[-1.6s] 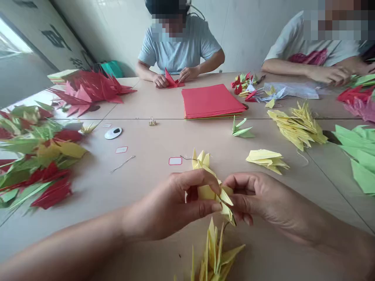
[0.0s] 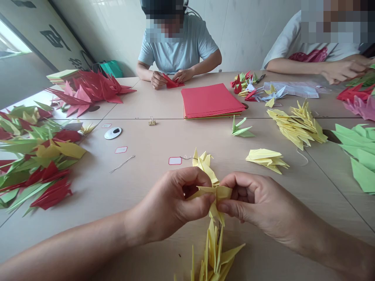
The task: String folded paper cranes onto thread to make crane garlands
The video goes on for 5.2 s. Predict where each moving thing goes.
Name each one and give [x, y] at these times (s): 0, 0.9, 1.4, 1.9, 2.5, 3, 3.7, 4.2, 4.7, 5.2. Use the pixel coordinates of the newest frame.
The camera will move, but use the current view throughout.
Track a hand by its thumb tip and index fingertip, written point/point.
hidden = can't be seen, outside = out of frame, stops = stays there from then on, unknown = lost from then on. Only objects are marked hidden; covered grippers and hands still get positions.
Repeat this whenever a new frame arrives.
left hand: [216, 198]/[209, 200] [223, 196]/[210, 198] [216, 207]/[213, 197] [209, 210]/[210, 201] [216, 205]/[209, 206] [208, 210]/[211, 198] [219, 201]/[210, 204] [220, 202]/[209, 208] [221, 204]/[214, 203] [223, 212]/[217, 200]
right hand: [212, 207]/[212, 198] [236, 204]/[227, 209] [233, 200]/[228, 208] [231, 205]/[228, 210] [233, 209]/[225, 211] [229, 202]/[226, 209] [231, 199]/[224, 211] [232, 205]/[224, 214] [232, 200]/[220, 202] [225, 200]/[227, 208]

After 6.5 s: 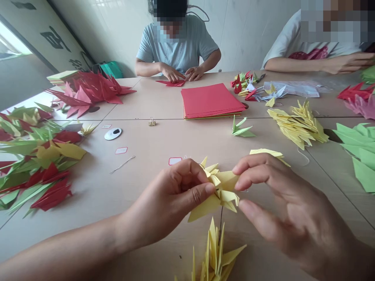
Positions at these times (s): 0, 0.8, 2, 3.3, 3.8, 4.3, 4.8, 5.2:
yellow paper crane garland: [217, 200] [217, 197] [220, 191] [220, 206] [222, 211] [225, 216] stops
left hand: [218, 184]/[209, 190] [215, 182]/[212, 193] [226, 191]/[210, 199] [226, 206]/[219, 204] [223, 207]/[224, 205] [227, 214]/[227, 214] [225, 207]/[221, 216] [229, 228]/[223, 210]
right hand: [237, 198]/[240, 193] [235, 187]/[240, 185] [233, 203]/[231, 218] [240, 200]/[228, 200] [234, 205]/[238, 210] [237, 208]/[234, 216] [235, 210]/[235, 217] [237, 205]/[229, 212]

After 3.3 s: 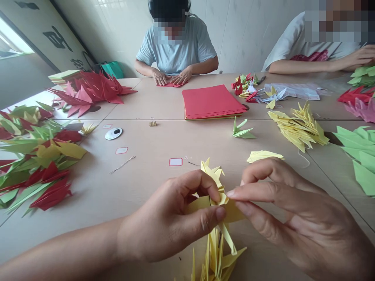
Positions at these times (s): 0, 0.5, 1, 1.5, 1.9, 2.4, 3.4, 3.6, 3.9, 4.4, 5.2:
yellow paper crane garland: [221, 208] [224, 212] [227, 218] [226, 221] [224, 219] [225, 219] [221, 213] [220, 211] stops
left hand: [228, 207]/[220, 206] [225, 209]/[226, 206] [229, 216]/[228, 216] [226, 209]/[223, 218] [230, 230]/[225, 212] [228, 235]/[220, 219] [227, 222]/[220, 201] [228, 225]/[221, 200] [218, 223]/[220, 203] [220, 221]/[217, 205] [224, 222]/[215, 204]
right hand: [241, 201]/[229, 202] [235, 207]/[240, 212] [238, 210]/[236, 218] [237, 212]/[236, 219] [238, 207]/[231, 214] [239, 212]/[232, 219] [234, 210]/[236, 206] [236, 214]/[232, 212] [237, 210]/[225, 216] [234, 210]/[224, 215] [239, 209]/[230, 219]

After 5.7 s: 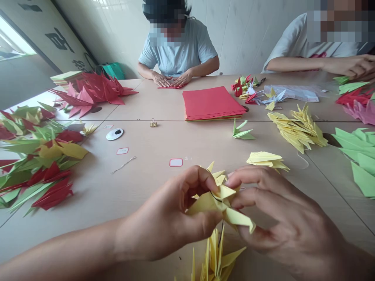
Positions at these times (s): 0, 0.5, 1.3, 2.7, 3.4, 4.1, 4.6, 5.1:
yellow paper crane garland: [219, 205] [226, 187] [227, 178] [211, 208] [209, 205] [213, 203] [216, 203] [217, 204]
left hand: [223, 212]/[218, 197] [219, 208]/[216, 170] [188, 163]/[198, 160] [220, 197]/[215, 202] [224, 222]/[219, 177] [222, 197]/[211, 176] [227, 205]/[217, 186] [221, 189]/[211, 192]
right hand: [244, 205]/[233, 213] [240, 177]/[232, 176] [235, 173]/[228, 173] [230, 207]/[232, 221] [232, 165]/[234, 177] [222, 186]/[229, 188] [221, 192]/[220, 197] [222, 185]/[228, 199]

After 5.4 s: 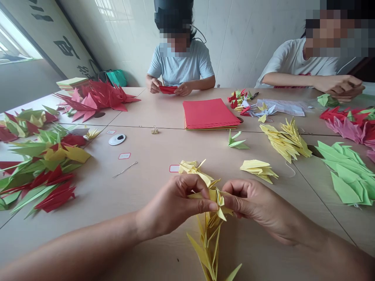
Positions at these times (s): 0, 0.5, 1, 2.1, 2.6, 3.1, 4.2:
yellow paper crane garland: [214, 208] [216, 210] [216, 210] [214, 210] [214, 207] [211, 200] [208, 200]
left hand: [227, 207]/[208, 205] [225, 206]/[216, 202] [224, 205]/[217, 205] [220, 208]/[212, 205] [218, 195]/[212, 192] [221, 191]/[211, 182] [212, 203]/[212, 187]
right hand: [216, 198]/[227, 208] [220, 201]/[226, 211] [219, 198]/[229, 211] [214, 202]/[224, 211] [215, 193]/[216, 197] [221, 188]/[217, 189] [231, 195]/[223, 199]

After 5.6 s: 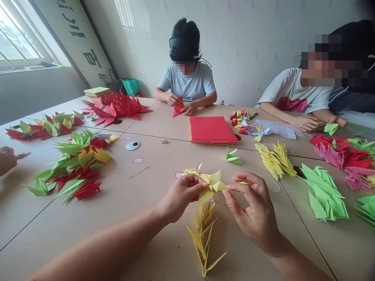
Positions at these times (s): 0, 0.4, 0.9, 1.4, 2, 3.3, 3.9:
yellow paper crane garland: [209, 197] [210, 200] [210, 198] [209, 204] stops
left hand: [212, 182]/[204, 188] [216, 188]/[207, 192] [217, 192]/[205, 187] [211, 207]/[213, 194] [219, 207]/[212, 202] [215, 204]/[211, 192] [220, 196]/[210, 193]
right hand: [227, 191]/[226, 189] [222, 192]/[220, 194] [227, 196]/[225, 197] [221, 196]/[216, 197] [219, 202]/[218, 207] [224, 198]/[220, 203] [225, 200]/[220, 204]

